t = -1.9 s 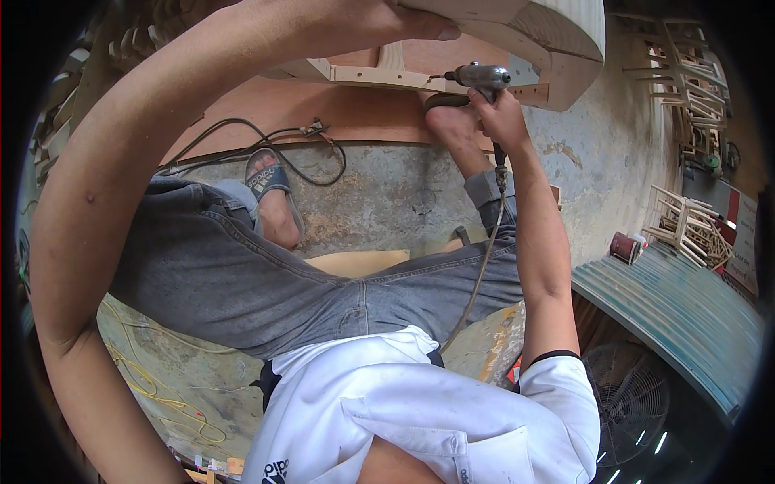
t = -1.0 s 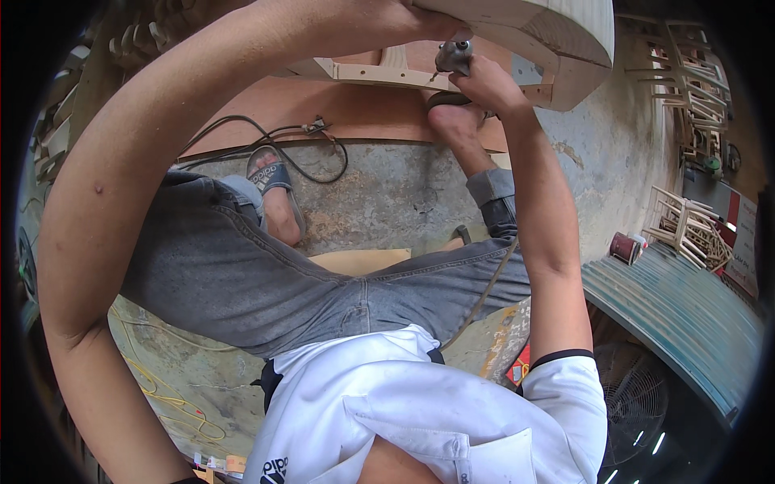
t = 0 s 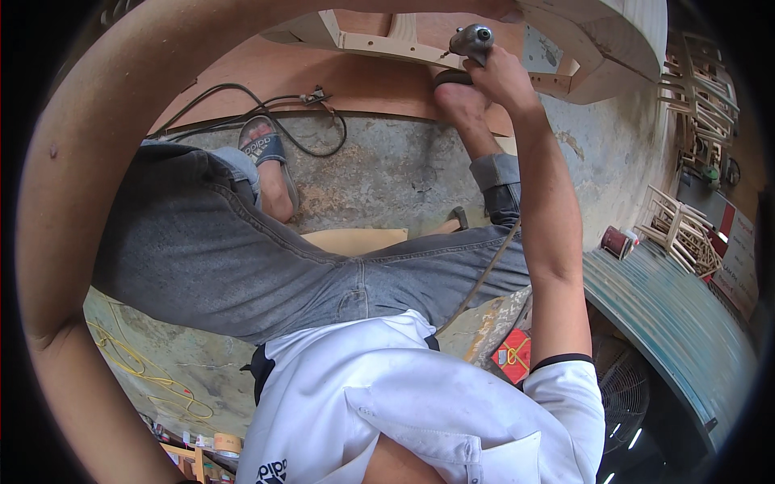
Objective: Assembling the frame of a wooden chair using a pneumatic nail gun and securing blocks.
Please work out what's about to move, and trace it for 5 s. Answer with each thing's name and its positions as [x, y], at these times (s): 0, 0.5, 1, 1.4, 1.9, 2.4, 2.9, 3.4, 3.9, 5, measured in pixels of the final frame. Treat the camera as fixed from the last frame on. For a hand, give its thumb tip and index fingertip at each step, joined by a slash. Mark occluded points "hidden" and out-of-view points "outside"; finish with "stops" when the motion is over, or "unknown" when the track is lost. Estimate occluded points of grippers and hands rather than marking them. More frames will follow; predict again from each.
wooden chair frame: [587, 39] [591, 39] [600, 55] [599, 66] [594, 59] [596, 63] [597, 68] [596, 71] [593, 66] [579, 42]
left hand: [504, 4]/outside [514, 7]/outside [536, 27]/outside [535, 28]/outside [537, 26]/outside [535, 20]/outside [534, 24]/outside [539, 28]/outside [536, 24]/outside [522, 7]/outside
right hand: [468, 65]/[477, 57] [468, 60]/[479, 64] [468, 62]/[483, 67] [468, 66]/[480, 67] [460, 61]/[476, 64] [459, 59]/[473, 58] [461, 62]/[474, 67] [462, 60]/[475, 66] [454, 56]/[467, 58] [460, 59]/[473, 59]

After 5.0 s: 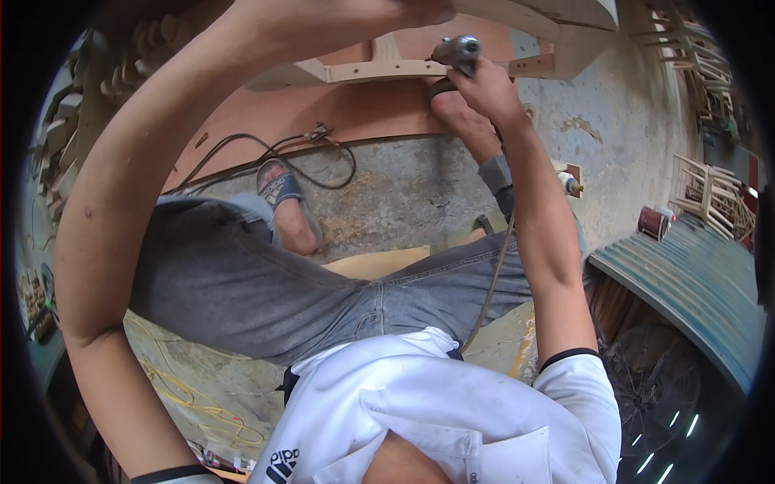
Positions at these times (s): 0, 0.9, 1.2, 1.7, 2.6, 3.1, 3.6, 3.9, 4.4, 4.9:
silver pneumatic screwdriver with hose: [458, 52] [494, 69] [478, 69] [481, 73] hidden hidden hidden hidden hidden hidden
wooden chair frame: [563, 24] outside outside outside outside stops
left hand: [450, 10]/outside [185, 153]/[182, 118] [230, 98]/[214, 58] [190, 95]/[185, 72] [239, 231]/[238, 232] [247, 214]/[245, 225] [252, 216]/[251, 224] [254, 212]/[254, 217] [242, 246]/[238, 247] [234, 258]/[228, 254]
right hand: [448, 71]/[463, 68] [440, 96]/[447, 92] [444, 107]/[456, 101] [440, 111]/[447, 95] [445, 114]/[448, 96] [427, 121]/[432, 100] [431, 119]/[439, 97] [429, 121]/[438, 97] [441, 123]/[448, 100] [440, 124]/[448, 100]

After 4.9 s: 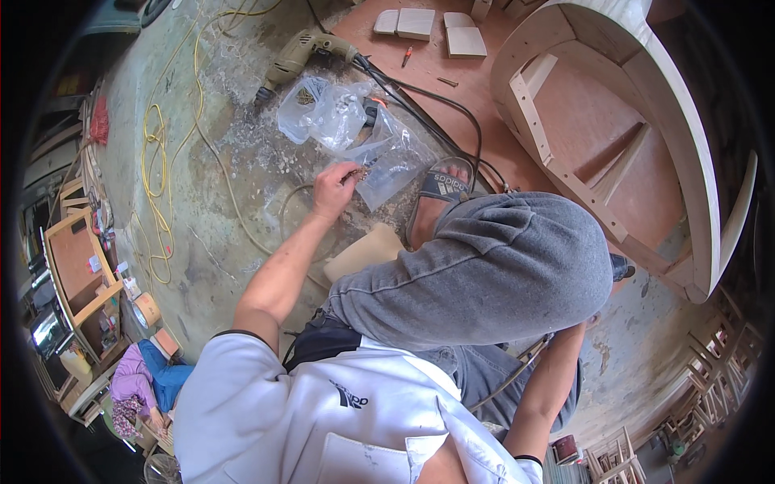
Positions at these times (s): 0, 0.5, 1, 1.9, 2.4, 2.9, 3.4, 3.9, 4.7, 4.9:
silver pneumatic screwdriver with hose: hidden hidden [585, 265] [572, 259] [590, 282] [588, 318] [582, 319] [582, 318] [597, 341] [612, 333]
wooden chair frame: [644, 79] [644, 79] [644, 79] [644, 79] [644, 79] [644, 79] [644, 79] [644, 79] [663, 193] [677, 220]
handful of brass screws: [357, 173] [349, 151] [430, 81] [444, 76] stops
left hand: [357, 176]/[356, 167] [354, 154]/[351, 146] [425, 69]/[421, 66] [418, 181]/[418, 178] [419, 154]/[417, 150] [582, 187]/[580, 185] [586, 198]/[585, 196] [575, 187]/[585, 172] [696, 231]/[719, 123] [694, 285]/[737, 181]
right hand: [568, 277]/[584, 270] [573, 272]/[589, 265] [573, 268]/[588, 264] [561, 266]/[571, 266] [573, 287]/[584, 280] [573, 317]/[576, 313] [566, 319]/[567, 313] [566, 321]/[568, 315] [580, 342]/[580, 337] [599, 337]/[601, 333]

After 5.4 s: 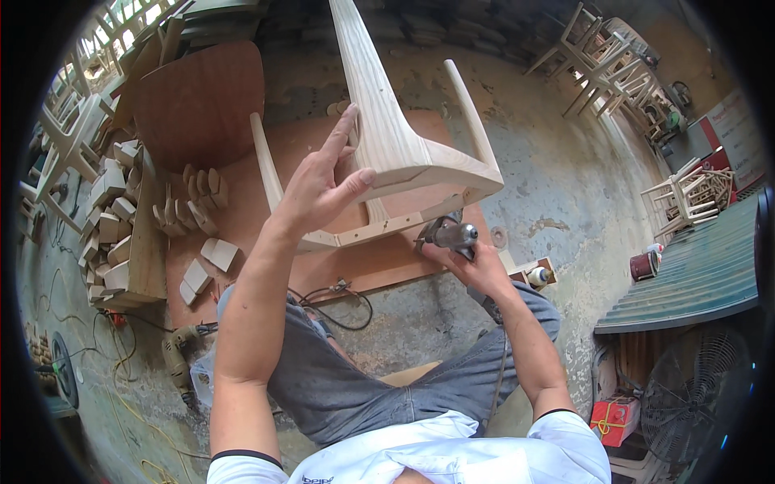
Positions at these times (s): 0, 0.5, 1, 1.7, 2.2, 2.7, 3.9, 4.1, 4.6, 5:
silver pneumatic screwdriver with hose: [454, 237] [456, 252] [458, 258] [449, 235] [449, 214] [434, 210] [421, 208] [433, 204] [440, 209] [412, 205]
wooden chair frame: [394, 157] [399, 165] [405, 162] [399, 164] [419, 163] [435, 160] [436, 161] [436, 160] [441, 160] [442, 163]
left hand: [375, 173]/[359, 110] [389, 105]/[351, 69] [391, 126]/[402, 110] [397, 189]/[387, 119] [399, 147]/[392, 87] [406, 136]/[385, 105] [410, 140]/[396, 93] [405, 134]/[388, 99] [412, 134]/[395, 99] [408, 143]/[400, 145]
right hand: [445, 253]/[453, 244] [453, 269]/[461, 264] [456, 277]/[463, 269] [439, 252]/[449, 243] [443, 230]/[452, 227] [429, 225]/[435, 225] [420, 221]/[433, 217] [428, 216]/[437, 221] [432, 223]/[438, 223] [414, 217]/[420, 204]

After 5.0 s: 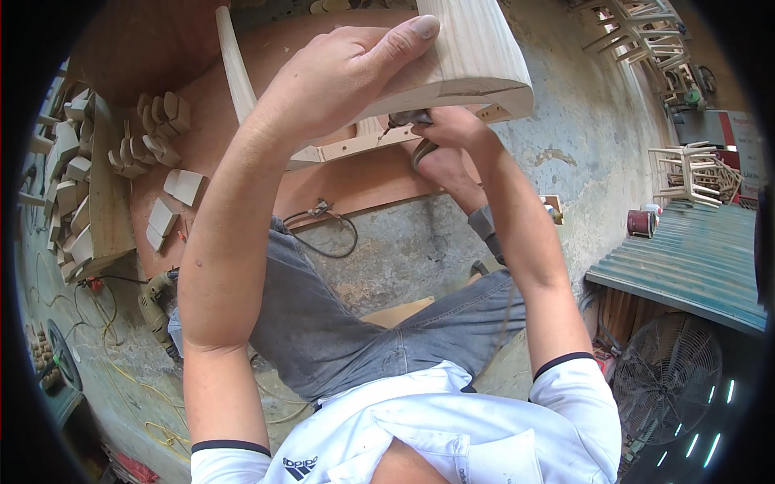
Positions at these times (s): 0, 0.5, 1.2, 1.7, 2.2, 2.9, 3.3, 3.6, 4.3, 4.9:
wooden chair frame: [460, 73] [445, 80] [355, 99] [352, 98] [353, 94] [357, 93] [359, 92] [370, 90] [396, 92] [376, 89]
left hand: [425, 39]/[407, 42] [431, 5]/[425, 66] outside/[390, 9] [334, 15]/outside outside/[366, 2] unknown
right hand: [412, 132]/[420, 116] [406, 131]/[417, 113] [406, 142]/[417, 137] stops

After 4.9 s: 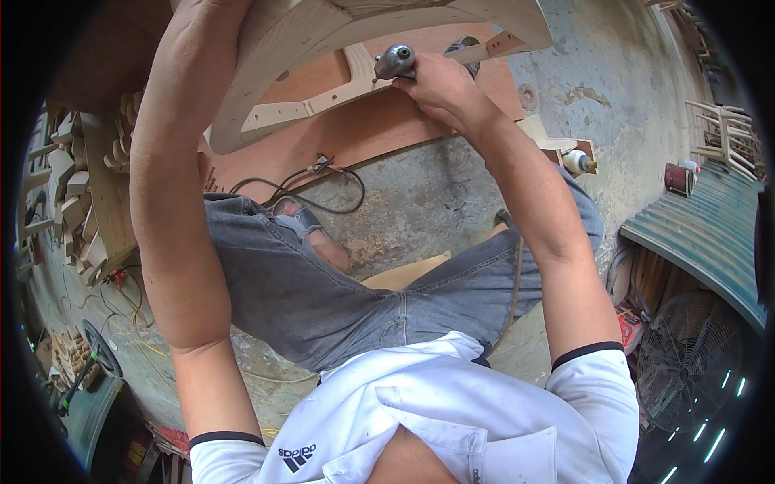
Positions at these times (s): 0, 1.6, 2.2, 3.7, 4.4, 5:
silver pneumatic screwdriver with hose: [396, 62] [396, 61] [397, 61] [400, 61] [672, 235] [528, 255]
wooden chair frame: [297, 34] [286, 44] [288, 43] [301, 31] outside outside
right hand: [402, 84]/[413, 75] [400, 82]/[412, 73] [402, 82]/[412, 73] [400, 83]/[412, 73] [645, 253]/[654, 234] [523, 273]/[526, 261]

